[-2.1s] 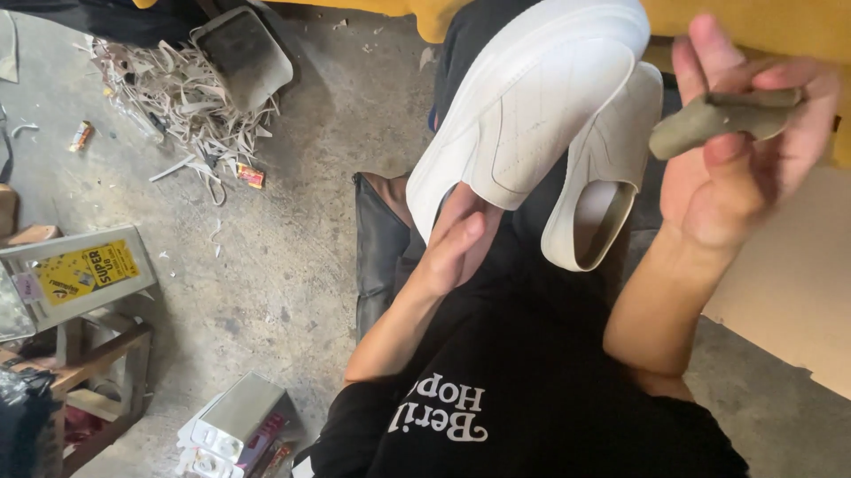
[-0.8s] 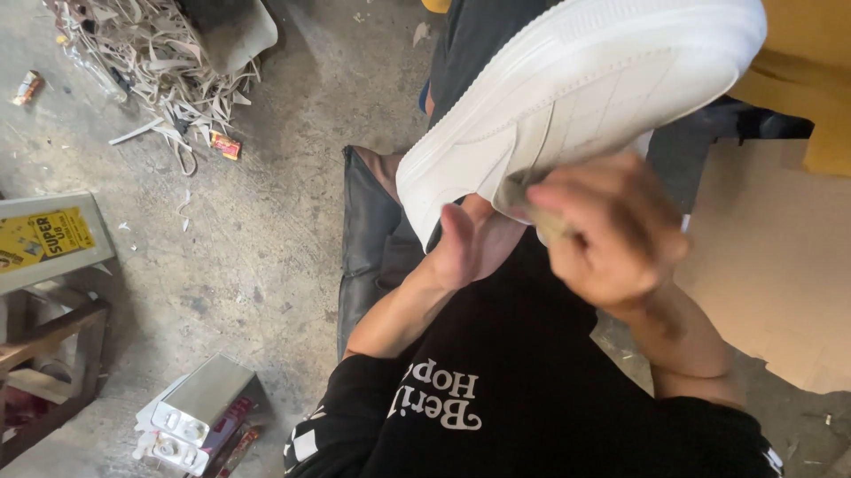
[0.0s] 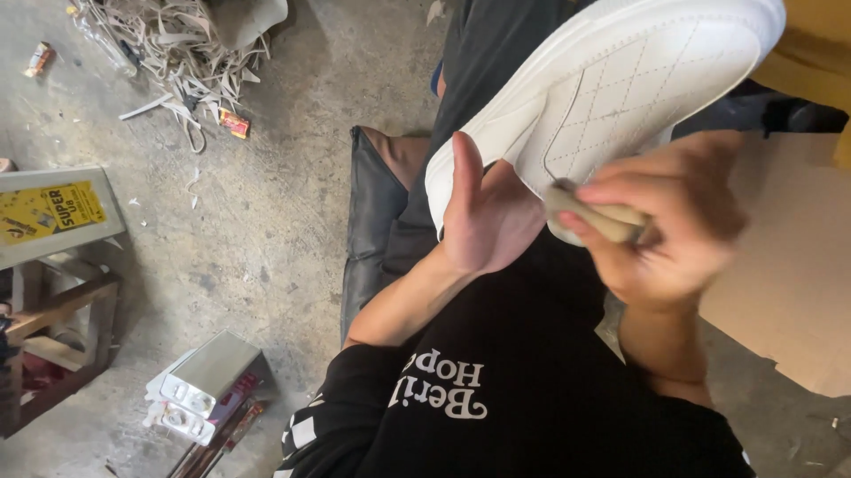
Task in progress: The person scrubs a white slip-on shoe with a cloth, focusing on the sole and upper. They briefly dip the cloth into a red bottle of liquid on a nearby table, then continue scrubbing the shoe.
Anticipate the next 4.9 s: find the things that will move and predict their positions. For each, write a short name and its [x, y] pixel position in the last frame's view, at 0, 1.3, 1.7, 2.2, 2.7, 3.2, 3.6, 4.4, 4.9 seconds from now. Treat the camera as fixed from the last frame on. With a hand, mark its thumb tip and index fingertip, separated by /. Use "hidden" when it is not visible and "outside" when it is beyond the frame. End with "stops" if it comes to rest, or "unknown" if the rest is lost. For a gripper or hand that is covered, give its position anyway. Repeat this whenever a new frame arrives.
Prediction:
white slip-on shoe: [592, 104] [537, 136] [534, 136] [539, 133] [560, 124] [534, 138] [525, 145] [541, 156] [618, 121]
folded beige cloth: [592, 216] [665, 108] [672, 105] [689, 72] [768, 96] [758, 83] [726, 97] [796, 110] [676, 183]
left hand: [458, 134]/[590, 103] [540, 270]/[582, 171] [557, 285]/[582, 171] [533, 244]/[567, 148] [477, 208]/[521, 111] [522, 255]/[544, 167] [557, 266]/[559, 168] [551, 284]/[560, 183] [487, 177]/[587, 111]
right hand: [559, 206]/[591, 190] [652, 84]/[668, 86] [653, 84]/[675, 79] [674, 45]/[688, 52] [773, 94]/[804, 58] [753, 68]/[773, 47] [725, 77]/[727, 79] [805, 87]/[796, 85] [649, 164]/[677, 164]

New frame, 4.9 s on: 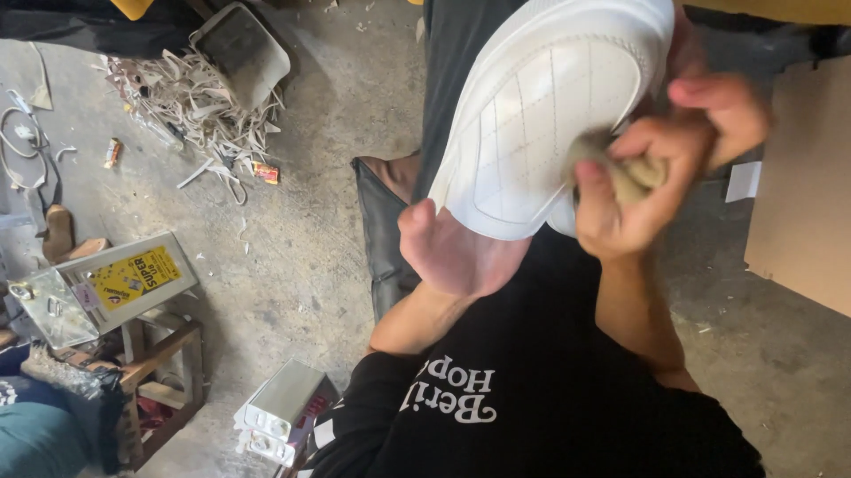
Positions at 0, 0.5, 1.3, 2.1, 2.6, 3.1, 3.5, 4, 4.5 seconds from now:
white slip-on shoe: [539, 117] [530, 130] [537, 147] [532, 144] [504, 143] [526, 171] [505, 190] [487, 207] [527, 188]
folded beige cloth: [617, 165] [708, 94] [659, 162] [656, 164] [762, 98] [697, 184] [677, 197] [669, 256] [752, 225]
left hand: [424, 197]/[510, 114] [433, 227]/[485, 145] [486, 283]/[506, 178] [467, 292]/[492, 168] [405, 254]/[479, 168] [445, 245]/[480, 175] [401, 249]/[474, 178] [403, 274]/[472, 197] [393, 216]/[475, 156]
right hand: [581, 153]/[619, 144] [710, 83]/[710, 71] [628, 143]/[672, 125] [635, 140]/[662, 128] [831, 88]/outside [660, 171]/[678, 142] [651, 182]/[650, 175] [628, 223]/[626, 221] [796, 240]/[727, 223]

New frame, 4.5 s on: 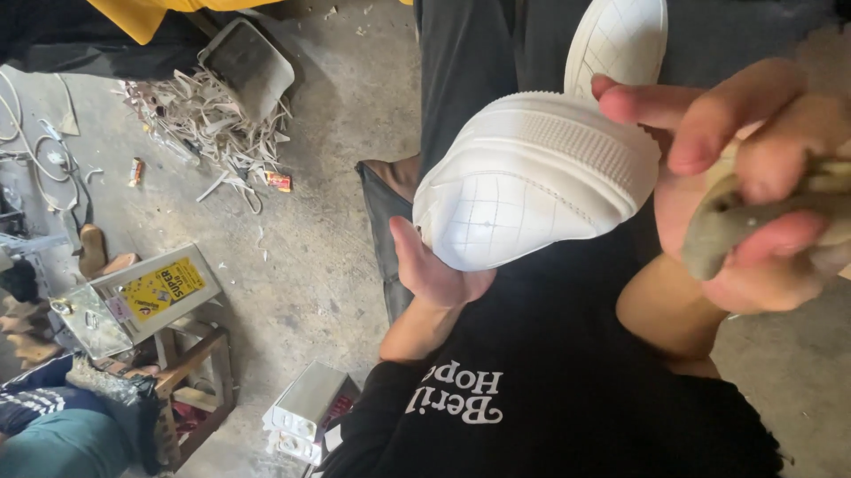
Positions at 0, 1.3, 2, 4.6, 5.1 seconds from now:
white slip-on shoe: [525, 183] [459, 116] [471, 146] [496, 135] [482, 115]
folded beige cloth: [751, 212] [504, 91] [492, 49] [603, 51] [533, 145]
left hand: [392, 219]/[472, 154] [418, 111]/[448, 84] [517, 229]/[506, 189] [489, 139]/[504, 139] [463, 138]/[508, 93]
right hand: [797, 228]/[726, 211] [482, 67]/[513, 61] [474, 39]/[492, 23] [611, 13]/outside [505, 136]/[527, 121]

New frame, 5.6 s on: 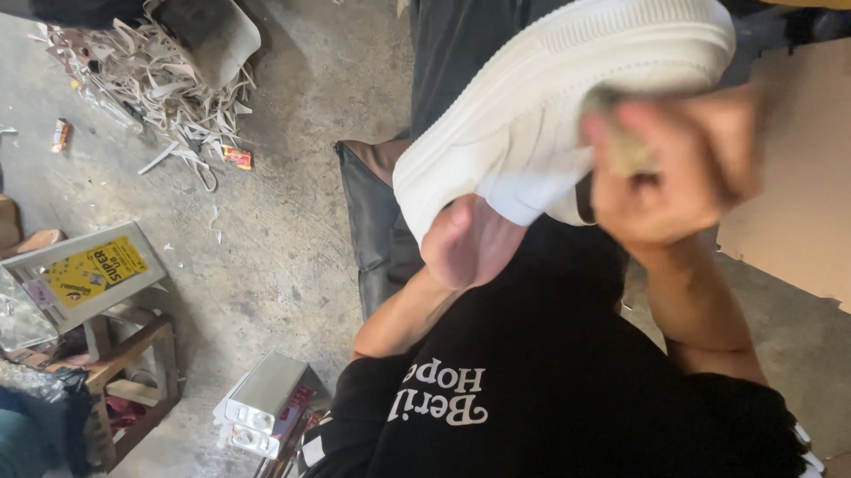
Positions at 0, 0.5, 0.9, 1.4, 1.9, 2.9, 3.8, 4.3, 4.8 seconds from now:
white slip-on shoe: [545, 113] [541, 122] [528, 146] [532, 141] [530, 140] [514, 157] [531, 160] stops
folded beige cloth: [616, 133] [807, 86] [706, 119] [762, 68] outside [654, 137] [741, 110] [690, 133] [646, 183]
left hand: [463, 204]/[520, 139] [524, 248]/[542, 162] [555, 293]/[546, 166] [554, 275]/[557, 161] [517, 288]/[515, 173] [560, 280]/[537, 164] [563, 291]/[536, 191] [566, 287]/[556, 177] [578, 296]/[586, 194]
right hand: [587, 128]/[621, 111] [806, 115]/[790, 123] [638, 120]/[677, 103] [706, 72]/[740, 55] outside [638, 118]/[662, 112] [679, 94]/[720, 88] [647, 111]/[676, 103] [633, 141]/[673, 134]

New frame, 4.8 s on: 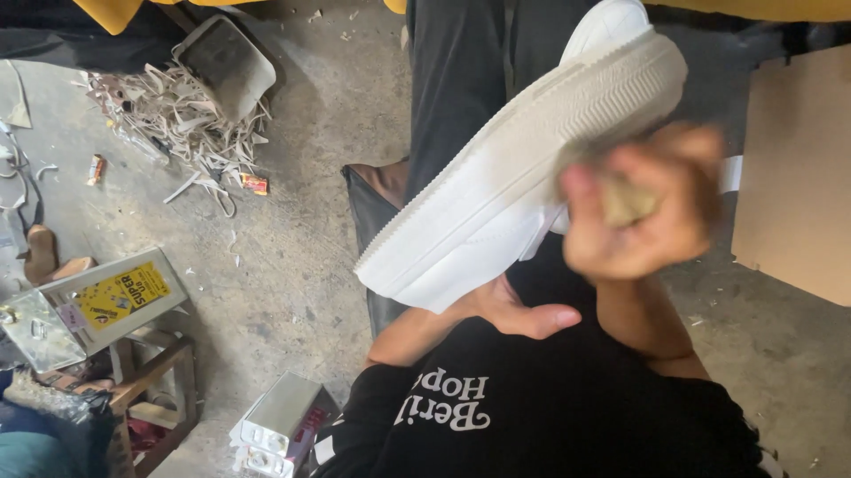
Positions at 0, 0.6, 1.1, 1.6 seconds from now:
white slip-on shoe: [512, 175] [501, 183] [501, 172] [511, 137]
folded beige cloth: [614, 189] [695, 122] [607, 182] [585, 171]
left hand: [568, 301]/[567, 202] [565, 306]/[548, 201] [542, 310]/[506, 201] [482, 278]/[499, 175]
right hand: [598, 150]/[637, 143] [632, 112]/[661, 107] [593, 149]/[631, 141] [550, 155]/[589, 147]

